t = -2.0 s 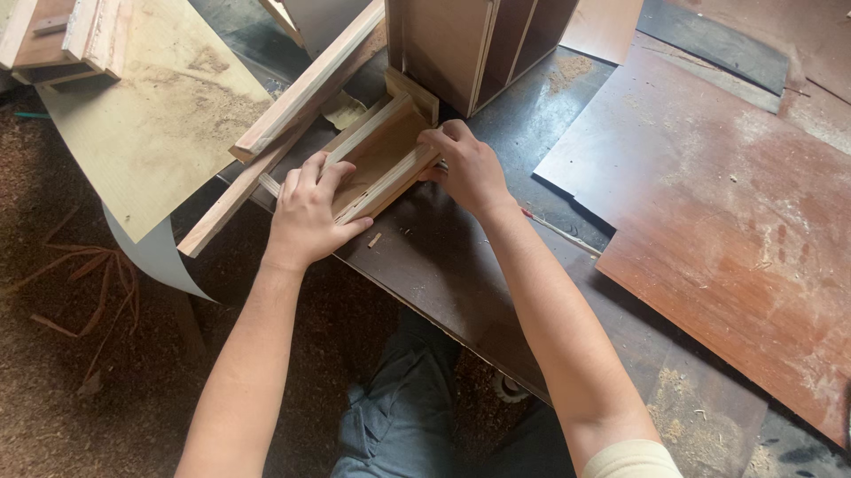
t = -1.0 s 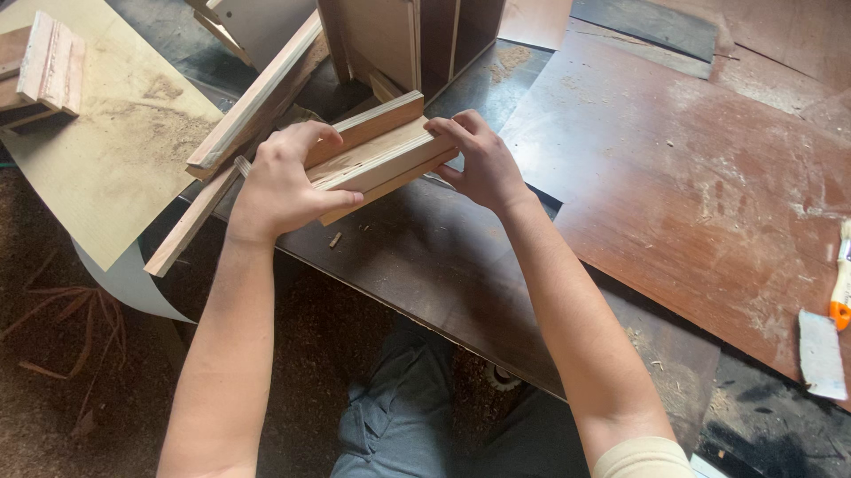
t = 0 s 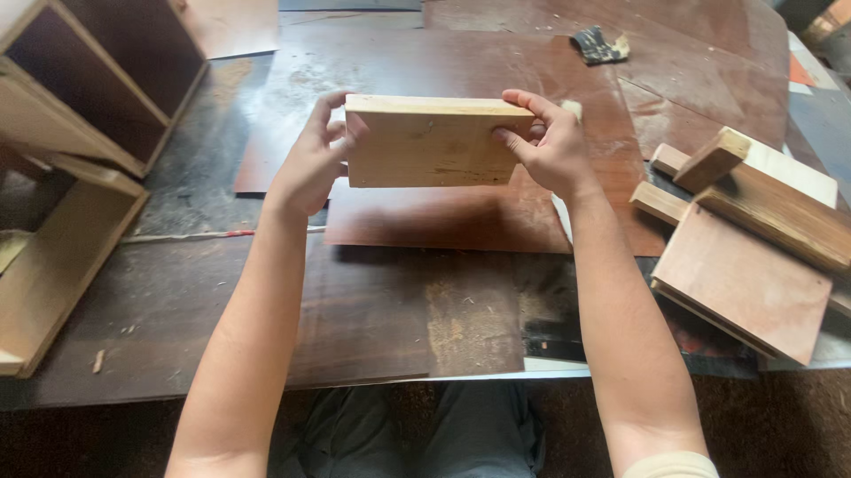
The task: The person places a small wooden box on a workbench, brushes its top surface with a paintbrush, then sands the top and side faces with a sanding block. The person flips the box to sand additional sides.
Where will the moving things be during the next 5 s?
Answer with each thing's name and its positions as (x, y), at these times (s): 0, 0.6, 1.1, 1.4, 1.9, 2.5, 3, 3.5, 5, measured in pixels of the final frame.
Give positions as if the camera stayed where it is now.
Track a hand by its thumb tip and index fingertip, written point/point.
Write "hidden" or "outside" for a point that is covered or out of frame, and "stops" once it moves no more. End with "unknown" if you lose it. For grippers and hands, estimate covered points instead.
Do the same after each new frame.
small wooden box: (436, 141) (483, 193) (511, 201) (520, 208) (533, 208) (531, 206) (518, 205) (517, 204) (526, 207)
paintbrush with orange-tipped handle: (572, 117) (572, 117) (572, 117) (572, 117) (665, 184) (603, 129) (518, 190) (550, 136) (576, 155)
left hand: (365, 124)/(353, 93) (412, 247)/(412, 155) (439, 245)/(442, 148) (448, 246)/(453, 153) (458, 246)/(464, 153) (458, 245)/(462, 152) (454, 238)/(459, 151) (450, 237)/(459, 160) (454, 242)/(459, 159)
right hand: (494, 134)/(503, 94) (540, 170)/(545, 162) (566, 182)/(583, 171) (584, 192)/(590, 191) (646, 197)/(666, 200) (623, 157)/(642, 128) (543, 174)/(551, 147) (567, 144)/(587, 137) (601, 153)/(623, 140)

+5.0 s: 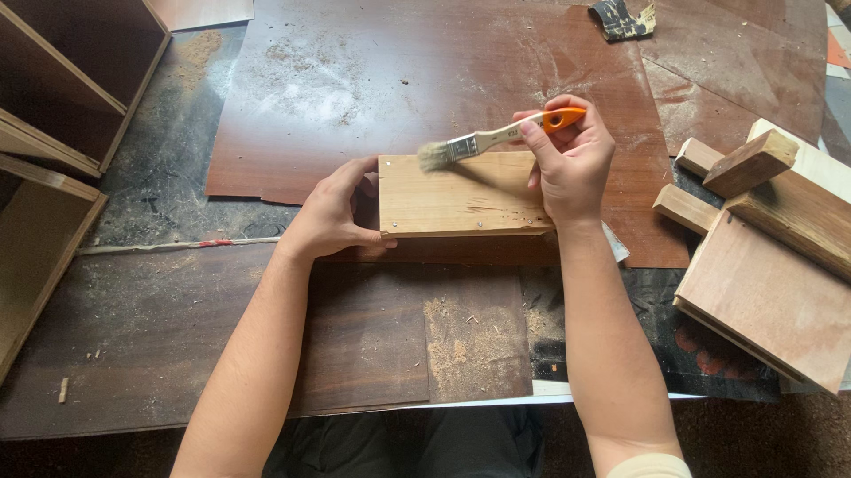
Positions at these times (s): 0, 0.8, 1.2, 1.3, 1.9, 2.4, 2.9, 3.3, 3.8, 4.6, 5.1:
paintbrush with orange-tipped handle: (500, 135) (506, 153) (532, 138) (525, 149) (555, 121) (527, 140) (535, 167) (550, 165) (571, 155) (588, 129) (581, 128)
right hand: (528, 125)/(547, 107) (529, 134)/(545, 112) (562, 120)/(581, 97) (556, 124)/(574, 100) (583, 106)/(605, 75) (554, 110)/(551, 100) (551, 133)/(545, 117) (565, 123)/(557, 110) (590, 106)/(577, 96) (630, 105)/(628, 88) (620, 105)/(620, 87)

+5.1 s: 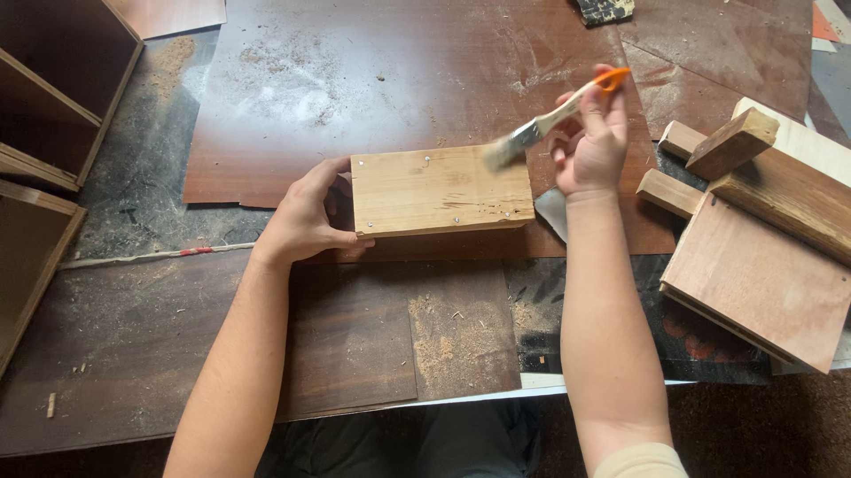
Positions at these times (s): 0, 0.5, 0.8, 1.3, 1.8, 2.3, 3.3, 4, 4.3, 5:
paintbrush with orange-tipped handle: (556, 117) (546, 152) (546, 118) (533, 110) (479, 130) (440, 134) (464, 132) (490, 123) (451, 172) (485, 123)
right hand: (595, 91)/(594, 72) (566, 109)/(554, 92) (590, 93)/(596, 79) (571, 95)/(585, 87) (505, 115)/(518, 105) (458, 132)/(468, 129) (488, 115)/(505, 101) (523, 102)/(530, 92) (473, 137)/(473, 126) (509, 109)/(517, 97)

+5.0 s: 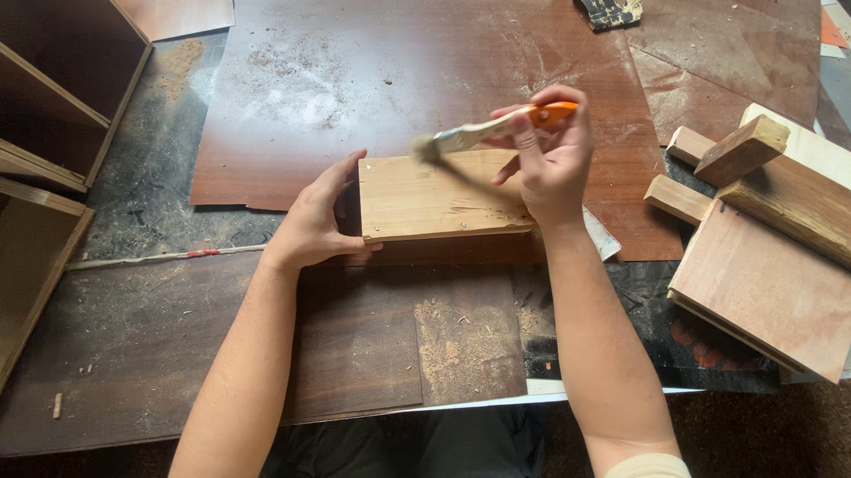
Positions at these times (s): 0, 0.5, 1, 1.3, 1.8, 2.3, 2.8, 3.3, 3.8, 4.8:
paintbrush with orange-tipped handle: (495, 129) (496, 139) (526, 124) (533, 134) (556, 134) (586, 122) (611, 116) (582, 106) (526, 117) (468, 132)
right hand: (519, 116)/(527, 104) (525, 115)/(532, 106) (560, 97)/(559, 91) (579, 99)/(570, 72) (597, 96)/(588, 82) (644, 100)/(647, 77) (666, 109)/(676, 90) (637, 97)/(642, 88) (568, 104)/(573, 102) (489, 130)/(489, 121)

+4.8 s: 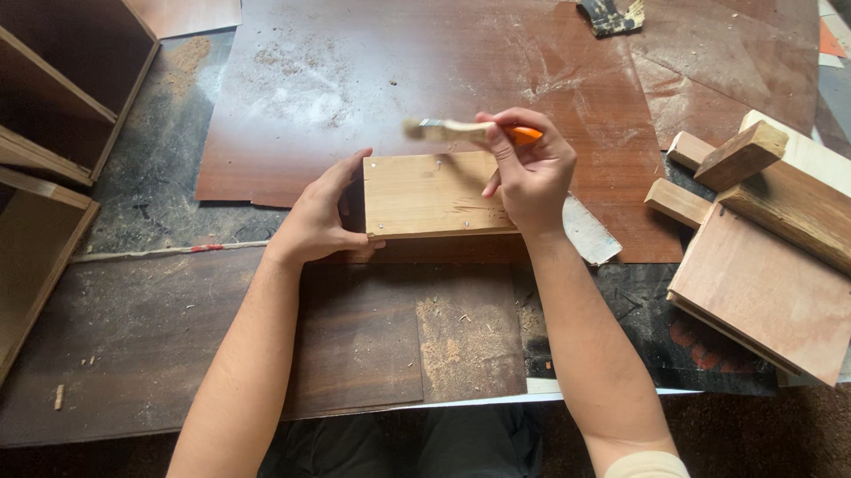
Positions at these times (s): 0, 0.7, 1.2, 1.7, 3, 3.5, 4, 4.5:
paintbrush with orange-tipped handle: (472, 131) (450, 173) (460, 134) (477, 128) (496, 179) (518, 170) (538, 168) (556, 171)
right hand: (493, 130)/(493, 121) (491, 143)/(480, 141) (500, 129)/(500, 117) (511, 121)/(514, 108) (525, 118)/(512, 96) (556, 105)/(538, 92) (568, 111)/(561, 94) (579, 109)/(572, 86)

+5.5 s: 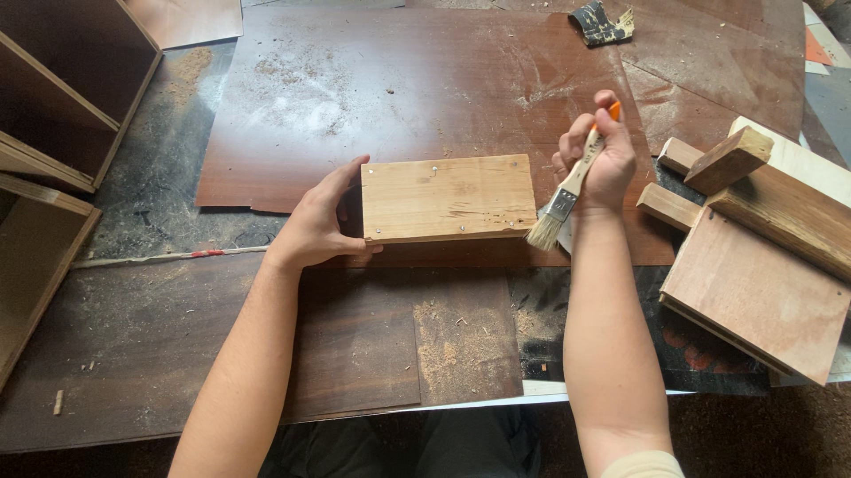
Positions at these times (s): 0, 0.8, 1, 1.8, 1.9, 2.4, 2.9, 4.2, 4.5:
paintbrush with orange-tipped handle: (577, 175) (532, 140) (522, 146) (503, 155) stops
gray-white sanding pad: (564, 235) (564, 235) (564, 235) (571, 234) (571, 232) (463, 185) (451, 173) (367, 201) (460, 188)
right hand: (599, 111)/(597, 106) (564, 121)/(574, 125) (552, 131)/(563, 134) (555, 229)/(573, 210) (561, 219)/(573, 209) (470, 160)/(473, 146) (430, 238)/(459, 168) (328, 293)/(370, 195) (411, 272)/(463, 176)

